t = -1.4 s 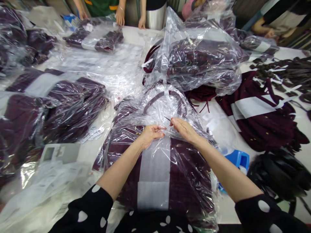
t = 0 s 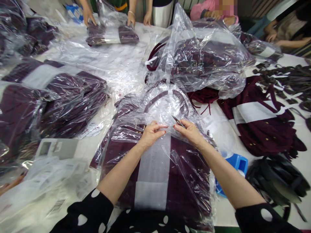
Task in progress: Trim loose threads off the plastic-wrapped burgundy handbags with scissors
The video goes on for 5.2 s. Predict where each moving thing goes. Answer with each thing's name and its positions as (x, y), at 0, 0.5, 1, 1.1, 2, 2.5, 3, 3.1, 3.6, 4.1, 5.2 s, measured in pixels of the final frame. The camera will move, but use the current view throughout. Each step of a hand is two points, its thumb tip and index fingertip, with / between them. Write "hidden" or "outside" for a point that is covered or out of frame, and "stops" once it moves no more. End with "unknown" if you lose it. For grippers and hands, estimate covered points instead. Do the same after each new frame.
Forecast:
small thread snips: (179, 122) (173, 128) (173, 129) (176, 130) (166, 129) (184, 136) (176, 132) (175, 129) (173, 126) (177, 126) (181, 145)
left hand: (166, 132)/(167, 127) (164, 126)/(165, 126) (162, 127)/(163, 125) (165, 132)/(165, 125) (164, 133)/(165, 125) (167, 139)/(164, 133) (172, 141)/(170, 136) (171, 142)/(169, 135) (170, 146)/(165, 143) (171, 133)/(168, 133) (172, 143)/(172, 136)
right hand: (174, 126)/(176, 130) (167, 134)/(168, 135) (168, 134)/(170, 136) (172, 133)/(173, 136) (166, 129)/(171, 135) (180, 137)/(183, 139) (173, 135)/(172, 128) (173, 132)/(171, 127) (179, 130)/(174, 126) (181, 129)/(177, 126) (182, 144)/(179, 153)

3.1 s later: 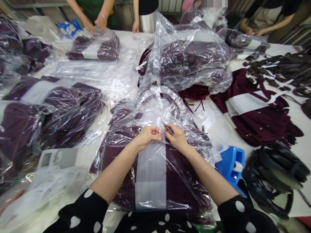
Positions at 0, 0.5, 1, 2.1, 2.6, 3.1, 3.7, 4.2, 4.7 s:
small thread snips: (168, 128) (165, 125) (169, 125) (173, 143) (165, 141) (167, 144) (176, 129) (226, 105) (200, 121)
left hand: (163, 140)/(162, 134) (163, 144)/(159, 143) (162, 132)/(160, 132) (164, 142)/(165, 134) (164, 145)/(167, 135) (164, 144)/(168, 133) (158, 160)/(162, 158) (157, 121)/(155, 102) (136, 122)/(134, 113)
right hand: (166, 131)/(164, 127) (171, 128)/(166, 125) (172, 127)/(169, 125) (173, 141)/(173, 150) (169, 141)/(168, 150) (169, 143)/(168, 149) (177, 130)/(178, 126) (216, 105)/(216, 107) unknown

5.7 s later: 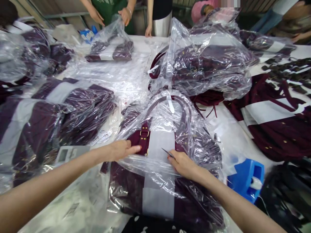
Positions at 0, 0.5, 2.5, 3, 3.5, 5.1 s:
small thread snips: (168, 153) (170, 129) (228, 150) (247, 152) (262, 174) (200, 206)
burgundy handbag in clear plastic wrap: (161, 168) (160, 169) (170, 180) (172, 177) (171, 173) (172, 204)
right hand: (171, 156)/(170, 159) (171, 133)/(171, 134) (225, 157)/(223, 155) (238, 155)/(235, 150) (249, 180)/(242, 173) (207, 221)/(196, 212)

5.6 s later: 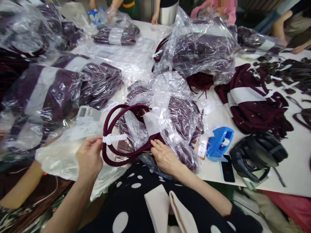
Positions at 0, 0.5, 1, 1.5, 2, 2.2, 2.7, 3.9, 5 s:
small thread snips: (181, 137) (181, 143) (179, 143) (170, 142) (170, 140) (175, 147) (172, 151) (168, 145) (173, 138)
burgundy handbag in clear plastic wrap: (155, 133) (162, 138) (162, 136) (161, 135) (160, 134) (161, 134) stops
left hand: (106, 140)/(108, 138) (154, 143)/(157, 141) (160, 148)/(164, 143) (157, 148)/(162, 143) (164, 144)/(165, 140) (165, 140)/(164, 141) (166, 139)/(164, 140) (161, 145)/(163, 144) (166, 138)/(165, 137)
right hand: (156, 154)/(151, 152) (182, 148)/(178, 145) (177, 146)/(175, 142) (174, 143)/(170, 142) (174, 140)/(169, 138) (175, 149)/(174, 146) (174, 154)/(177, 155) (170, 154)/(174, 153) (171, 132)/(172, 143)

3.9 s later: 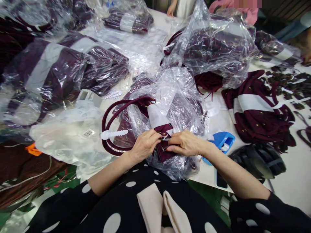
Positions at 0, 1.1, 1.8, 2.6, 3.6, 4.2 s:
small thread snips: (167, 140) (173, 133) (170, 130) (176, 138) (178, 138) (193, 128)
left hand: (159, 140)/(161, 138) (166, 132)/(165, 131) (168, 131)/(168, 132) (152, 131)/(153, 133) (120, 152)/(117, 161) (156, 143)/(158, 138)
right hand: (167, 149)/(171, 150) (172, 126)/(171, 139) (173, 126)/(170, 136) (173, 139)/(171, 136) (176, 138)/(173, 136) (184, 132)/(185, 131)

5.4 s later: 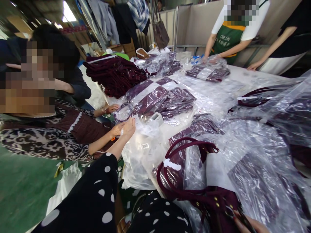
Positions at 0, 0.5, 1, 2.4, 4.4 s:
small thread snips: hidden hidden (241, 197) (153, 161) (157, 153)
translucent white bag of barcode labels: (142, 149) (146, 149) (146, 153) (143, 143) (147, 134)
small white paper tag: hidden (144, 126) (155, 163) (137, 156) hidden
left hand: (134, 120)/(134, 121) (140, 130)/(142, 132) (152, 164)/(155, 161) (131, 150)/(134, 148) (166, 104)/(164, 108)

